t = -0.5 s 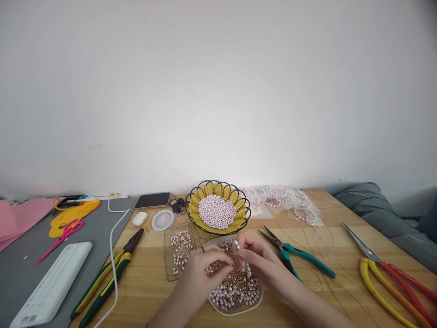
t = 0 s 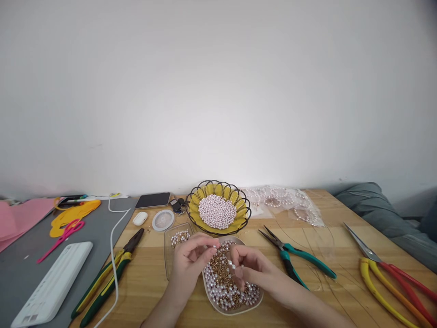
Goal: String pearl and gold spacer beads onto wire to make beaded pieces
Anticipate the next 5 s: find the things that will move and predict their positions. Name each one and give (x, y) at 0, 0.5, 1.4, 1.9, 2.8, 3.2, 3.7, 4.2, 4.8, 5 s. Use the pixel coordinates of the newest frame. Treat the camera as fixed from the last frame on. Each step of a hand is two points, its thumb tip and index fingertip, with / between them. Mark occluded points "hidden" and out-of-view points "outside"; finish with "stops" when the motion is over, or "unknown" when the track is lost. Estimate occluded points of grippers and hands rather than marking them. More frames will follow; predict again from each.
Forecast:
wire strand of pearl and gold beads: (236, 271) (235, 271) (234, 272) (234, 268) (238, 257) (238, 257) (237, 271) (236, 275) stops
left hand: (215, 248)/(218, 245) (217, 253)/(222, 248) (219, 255)/(218, 254) (213, 242)/(218, 248) (230, 282)/(231, 278) (235, 275)/(229, 275) (218, 251)/(221, 255) stops
right hand: (231, 271)/(240, 272) (230, 271)/(238, 272) (230, 273)/(238, 274) (232, 270)/(236, 272) (236, 256)/(238, 262) (236, 257)/(239, 263) (234, 276)/(241, 276) (233, 282)/(240, 280) stops

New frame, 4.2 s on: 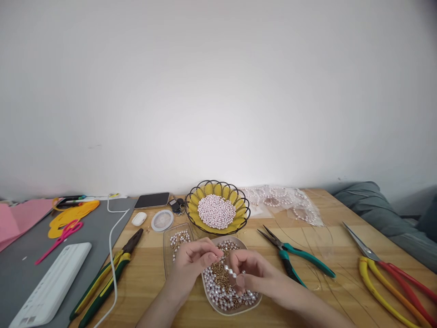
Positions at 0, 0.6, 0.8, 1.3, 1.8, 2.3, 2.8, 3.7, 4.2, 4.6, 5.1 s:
wire strand of pearl and gold beads: (235, 275) (235, 275) (235, 274) (235, 274) (233, 271) (237, 259) (240, 254) (239, 256) (233, 267) stops
left hand: (218, 253)/(222, 257) (219, 254)/(222, 258) (218, 253)/(223, 257) (217, 254)/(222, 258) (222, 258)/(226, 261) (226, 264)/(232, 266) (238, 293)/(245, 298) (223, 261)/(230, 261) (216, 247)/(214, 247) (217, 251)/(218, 249) (218, 253)/(222, 251)
right hand: (233, 282)/(239, 280) (233, 280)/(241, 280) (233, 283)/(240, 280) (232, 280)/(239, 280) (230, 275)/(238, 277) (235, 260)/(237, 265) (237, 253)/(239, 259) (236, 257)/(238, 263) (230, 269)/(236, 272) stops

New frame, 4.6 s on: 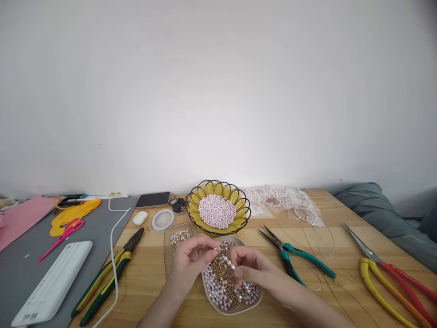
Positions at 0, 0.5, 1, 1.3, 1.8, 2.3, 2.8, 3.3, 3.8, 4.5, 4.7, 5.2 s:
wire strand of pearl and gold beads: (234, 267) (233, 266) (234, 265) (239, 255) (239, 255) (239, 255) (236, 265) (235, 268) stops
left hand: (217, 250)/(218, 248) (219, 252)/(222, 250) (210, 244)/(216, 230) (226, 268)/(232, 271) (224, 281)/(232, 275) (224, 268)/(235, 267) (217, 249)/(215, 239) (218, 250)/(216, 238) (218, 250)/(218, 239) (217, 251)/(215, 242) (217, 250)/(215, 243) (218, 251)/(218, 251)
right hand: (231, 271)/(236, 272) (230, 271)/(237, 273) (232, 268)/(236, 271) (237, 258)/(238, 263) (236, 257)/(238, 264) (237, 257)/(240, 262) (234, 272)/(241, 272) (232, 275)/(241, 275) (231, 276)/(240, 276) (235, 279)/(242, 278) stops

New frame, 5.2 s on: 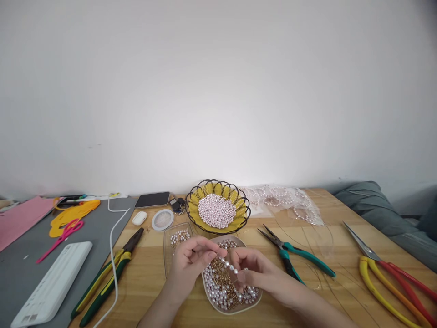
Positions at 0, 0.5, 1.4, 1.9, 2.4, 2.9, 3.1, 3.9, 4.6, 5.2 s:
wire strand of pearl and gold beads: (234, 270) (234, 270) (234, 268) (233, 266) (232, 266) (230, 264) (229, 261) (225, 274) (228, 275) (226, 278)
left hand: (217, 250)/(217, 250) (218, 251)/(218, 251) (215, 252)/(218, 247) (216, 254)/(219, 251) (219, 260)/(218, 261) (217, 253)/(215, 261) (215, 247)/(214, 256) (228, 260)/(224, 269) (236, 258)/(234, 275) (232, 254)/(229, 278)
right hand: (234, 278)/(241, 276) (233, 277)/(240, 275) (232, 275)/(240, 276) (231, 272)/(239, 272) (231, 273)/(238, 273) (230, 267)/(237, 272) (230, 262)/(236, 268) (224, 268)/(228, 270) (229, 253)/(232, 260) (231, 252)/(234, 259)

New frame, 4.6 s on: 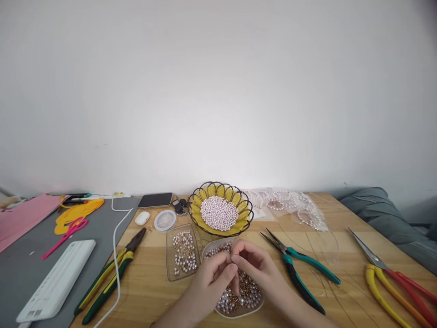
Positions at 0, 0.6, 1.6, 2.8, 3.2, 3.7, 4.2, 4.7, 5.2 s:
wire strand of pearl and gold beads: (230, 278) (229, 281) (229, 268) (231, 270) (232, 271) (228, 270) (229, 275) (217, 269) (208, 259)
left hand: (239, 261)/(236, 278) (235, 257)/(232, 281) (224, 245)/(232, 253) (225, 257)/(227, 268) (225, 260)/(228, 275) (217, 254)/(225, 270) (227, 259)/(232, 272) (231, 266)/(226, 275) (224, 254)/(217, 267)
right hand: (232, 256)/(235, 263) (234, 254)/(236, 262) (234, 251)/(237, 256) (231, 254)/(234, 260) (233, 252)/(233, 260) (232, 254)/(235, 257) (230, 258)/(237, 266) (234, 253)/(238, 260) (247, 253)/(246, 259)

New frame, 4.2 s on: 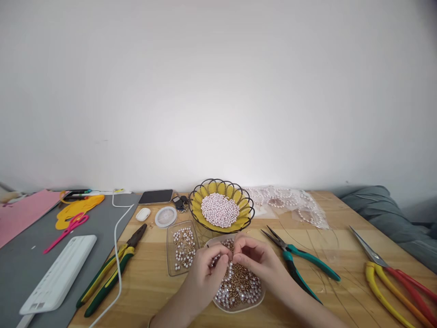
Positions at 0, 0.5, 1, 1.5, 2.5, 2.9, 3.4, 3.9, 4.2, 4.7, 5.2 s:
wire strand of pearl and gold beads: (229, 272) (218, 265) (208, 256) (205, 250) (201, 248) (201, 247) (202, 247) (203, 247) (202, 247) (208, 251) (209, 254)
left hand: (228, 256)/(232, 269) (231, 262)/(227, 271) (225, 250)/(218, 264) (216, 242)/(212, 255) (213, 238)/(211, 254) (214, 239)/(211, 254) (214, 240)/(211, 255) (214, 239)/(211, 253) (214, 239)/(211, 253) (219, 241)/(215, 257) (222, 244)/(218, 260)
right hand: (232, 255)/(238, 262) (235, 250)/(239, 257) (247, 249)/(246, 255) (238, 256)/(250, 277) (236, 251)/(224, 253) (231, 253)/(223, 255) (231, 250)/(230, 258) (228, 250)/(228, 257) (231, 243)/(229, 253) (239, 246)/(236, 256) (236, 252)/(240, 258)

